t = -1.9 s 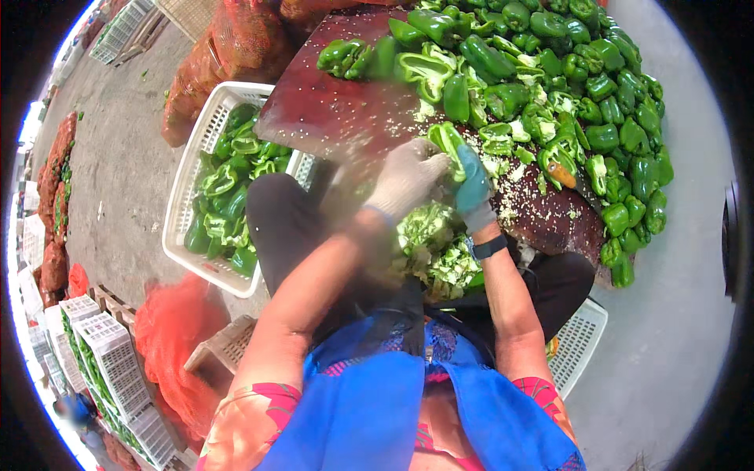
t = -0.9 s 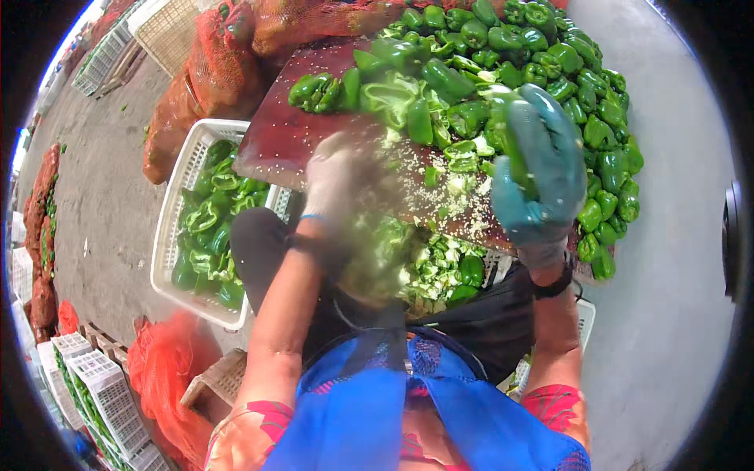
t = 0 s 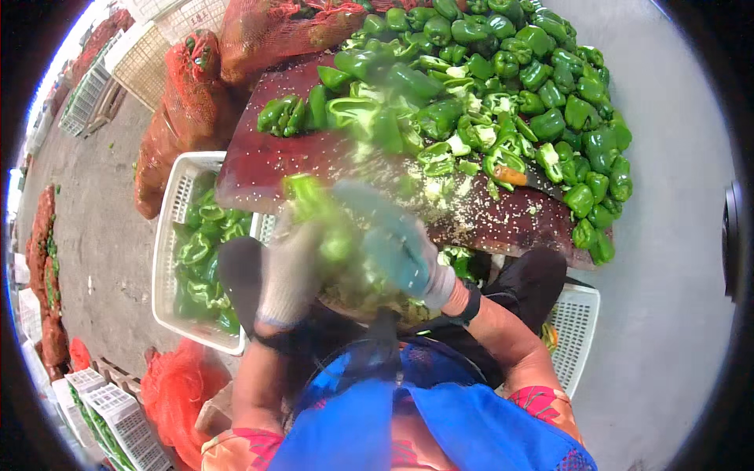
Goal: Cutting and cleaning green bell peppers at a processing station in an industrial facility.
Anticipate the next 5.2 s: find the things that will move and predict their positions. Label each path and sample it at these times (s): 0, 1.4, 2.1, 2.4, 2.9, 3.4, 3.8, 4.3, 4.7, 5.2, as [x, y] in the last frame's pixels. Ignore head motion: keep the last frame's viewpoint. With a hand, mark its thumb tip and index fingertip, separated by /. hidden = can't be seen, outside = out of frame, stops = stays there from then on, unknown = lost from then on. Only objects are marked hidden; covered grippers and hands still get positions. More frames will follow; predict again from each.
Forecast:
glossy green pepper half: [436, 159] [440, 157] [458, 146] [480, 185] [463, 197] [212, 204] hidden hidden hidden hidden
left hand: [329, 226]/[325, 210] [419, 179]/[416, 173] [433, 154]/[442, 148] [446, 192]/[451, 181] [434, 195]/[456, 181] [191, 226]/[192, 208] [286, 203]/[279, 187] [461, 218]/[453, 213] [456, 197]/[447, 182] [454, 155]/[444, 154]
right hand: [376, 240]/[361, 207] [490, 165]/[478, 159] [487, 157]/[470, 154] [487, 165]/[462, 150] [474, 162]/[461, 148] [505, 156]/[486, 147] [516, 152]/[499, 145] [547, 159]/[528, 148] [550, 160]/[531, 149] [492, 163]/[476, 162]

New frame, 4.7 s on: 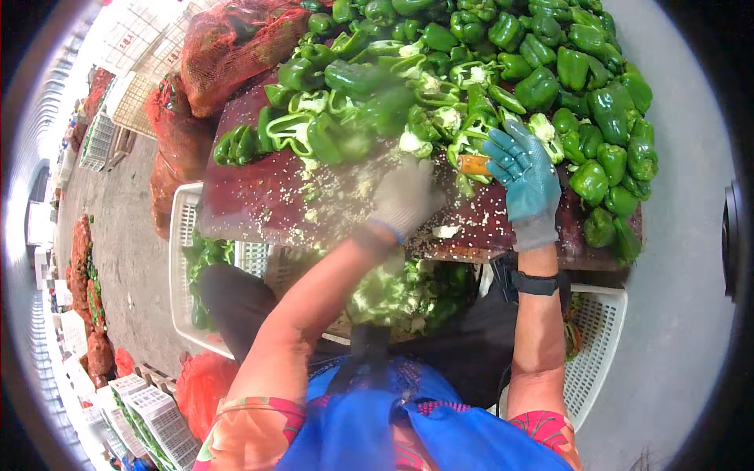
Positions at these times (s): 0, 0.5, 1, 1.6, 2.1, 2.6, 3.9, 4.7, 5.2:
small pepper piece with white core: [415, 144] [417, 142] [392, 173] [381, 191] [383, 227] [386, 220] [424, 211] hidden hidden
left hand: [434, 194]/[423, 178] [420, 147]/[414, 147] [397, 187]/[408, 185] [402, 214]/[404, 187] [405, 227]/[398, 181] [376, 200]/[404, 197] [451, 230]/[454, 185] [178, 262]/[170, 245] [333, 130]/[320, 130]
right hand: [532, 136]/[508, 124] [456, 152]/[445, 152] [412, 184]/[421, 151] [404, 189]/[394, 164] [397, 196]/[393, 176] [422, 172]/[401, 169] [445, 163]/[417, 151] [421, 171]/[408, 161] [417, 166]/[403, 161]

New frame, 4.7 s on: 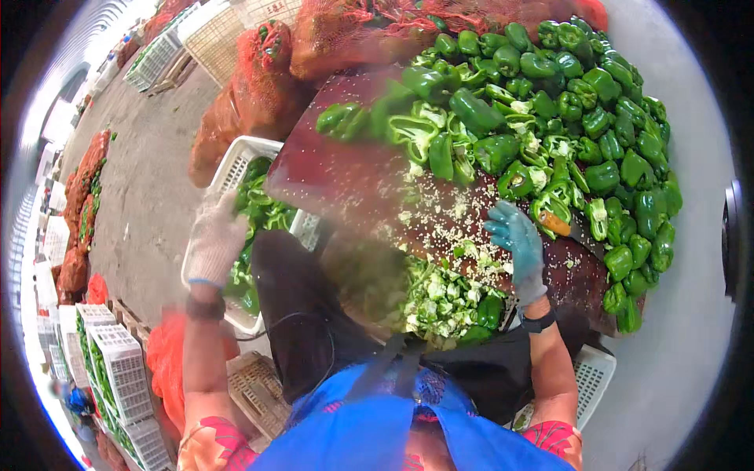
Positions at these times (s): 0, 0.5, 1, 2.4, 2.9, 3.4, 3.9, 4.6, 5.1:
long green pepper half: [442, 157] [440, 150] [493, 213] [558, 196] [411, 157] [469, 209] [502, 243] [487, 254] [474, 264]
left hand: [244, 209]/[241, 187] [447, 150]/[431, 144] [478, 214]/[485, 189] [489, 214]/[490, 197] [470, 214]/[463, 203] [484, 227]/[479, 209] [493, 258]/[482, 242] [473, 256]/[466, 245] [453, 269]/[463, 248]
right hand: [517, 216]/[503, 203] [515, 210]/[496, 200] [501, 217]/[490, 195] [562, 205]/[548, 187] [424, 184]/[404, 155] [480, 218]/[487, 186] [487, 245]/[501, 218] [483, 242]/[485, 222] [497, 248]/[485, 226]

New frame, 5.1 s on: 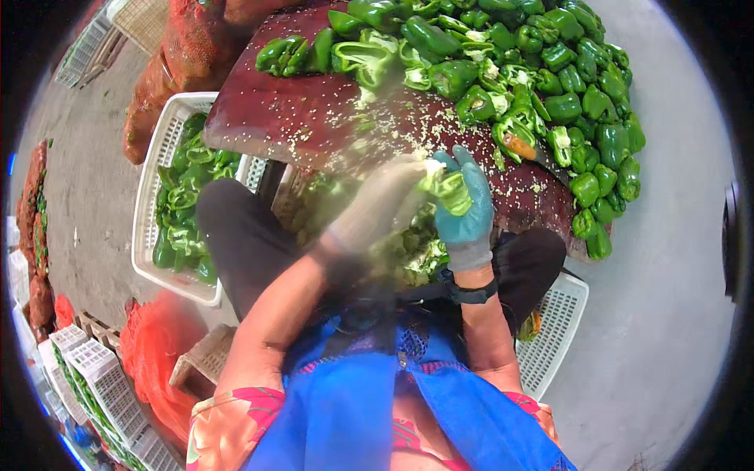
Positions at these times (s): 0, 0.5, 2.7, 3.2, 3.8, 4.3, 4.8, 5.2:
large wide green pepper half: [363, 62] [363, 62] [360, 58] [380, 103] [419, 98] [401, 106] [425, 121] [430, 124]
left hand: [424, 196]/[434, 172] [427, 155]/[428, 159] [385, 79]/[374, 68] [412, 133]/[400, 116] [442, 129]/[432, 117] [426, 135]/[433, 134] [427, 206]/[431, 178] [410, 118]/[404, 120]
right hand: [468, 171]/[452, 149] [451, 173]/[452, 154] [463, 149]/[448, 136] [392, 116]/[409, 98] [457, 105]/[445, 101] [426, 118]/[415, 116] [436, 121]/[419, 113] [432, 134]/[431, 101]

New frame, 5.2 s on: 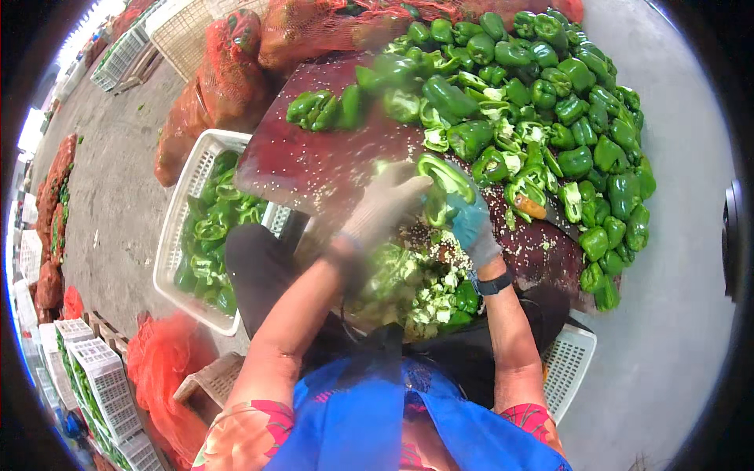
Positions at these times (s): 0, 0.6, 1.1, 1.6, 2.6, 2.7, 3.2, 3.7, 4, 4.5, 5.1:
large wide green pepper half: [444, 187] [468, 200] [458, 212] [492, 217] hidden hidden hidden hidden hidden hidden hidden
large long green pepper half: [351, 106] [351, 106] [351, 106] [351, 106] [347, 91] [350, 95] [404, 193] [461, 219] [449, 199] [451, 213] [463, 195]
left hand: [426, 182]/[422, 181] [421, 229]/[433, 221] [443, 205]/[438, 193] [436, 203]/[468, 177] [365, 100]/[359, 93] [367, 106]/[361, 97] [408, 187]/[428, 163] [433, 215]/[433, 197] [443, 241]/[442, 225] [431, 268]/[433, 266] [461, 213]/[450, 211]
right hand: [447, 196]/[448, 163] [471, 209]/[477, 185] [468, 219]/[460, 190] [524, 187]/[495, 160] [478, 221]/[455, 211] [486, 220]/[464, 210] [456, 195]/[449, 176] [471, 202]/[456, 195] [449, 200]/[447, 196] [463, 200]/[453, 194] [471, 200]/[461, 198]

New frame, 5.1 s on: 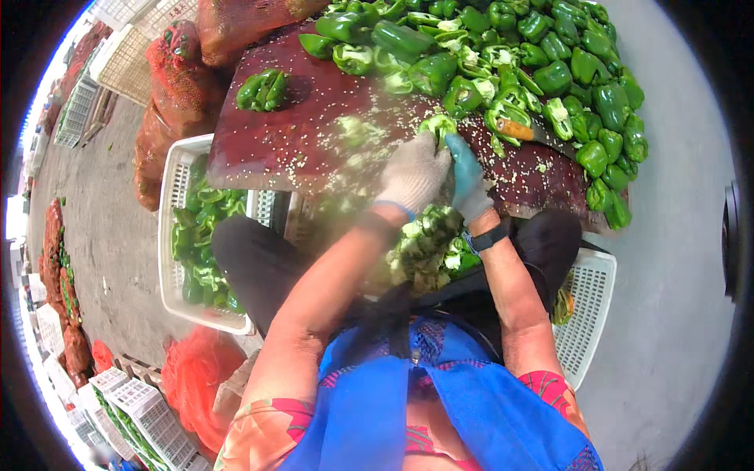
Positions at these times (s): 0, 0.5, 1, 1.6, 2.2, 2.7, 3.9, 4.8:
large long green pepper half: [439, 132] [439, 134] [447, 151] [445, 146] [440, 127] [165, 230] hidden hidden
small green pepper piece: [353, 59] [353, 59] [353, 59] [353, 59] [353, 59] [353, 59] [381, 115] [412, 154]
left hand: [441, 150]/[430, 152] [443, 153]/[441, 150] [407, 241]/[415, 236] [446, 185]/[443, 185] [433, 147]/[415, 79] [175, 230]/[173, 217] [389, 143]/[376, 138] [404, 168]/[409, 170]
right hand: [449, 136]/[438, 136] [444, 143]/[437, 133] [451, 149]/[446, 127] [456, 151]/[447, 132] [463, 144]/[456, 83] [345, 170]/[324, 136] [377, 126]/[391, 104] [409, 140]/[397, 122]

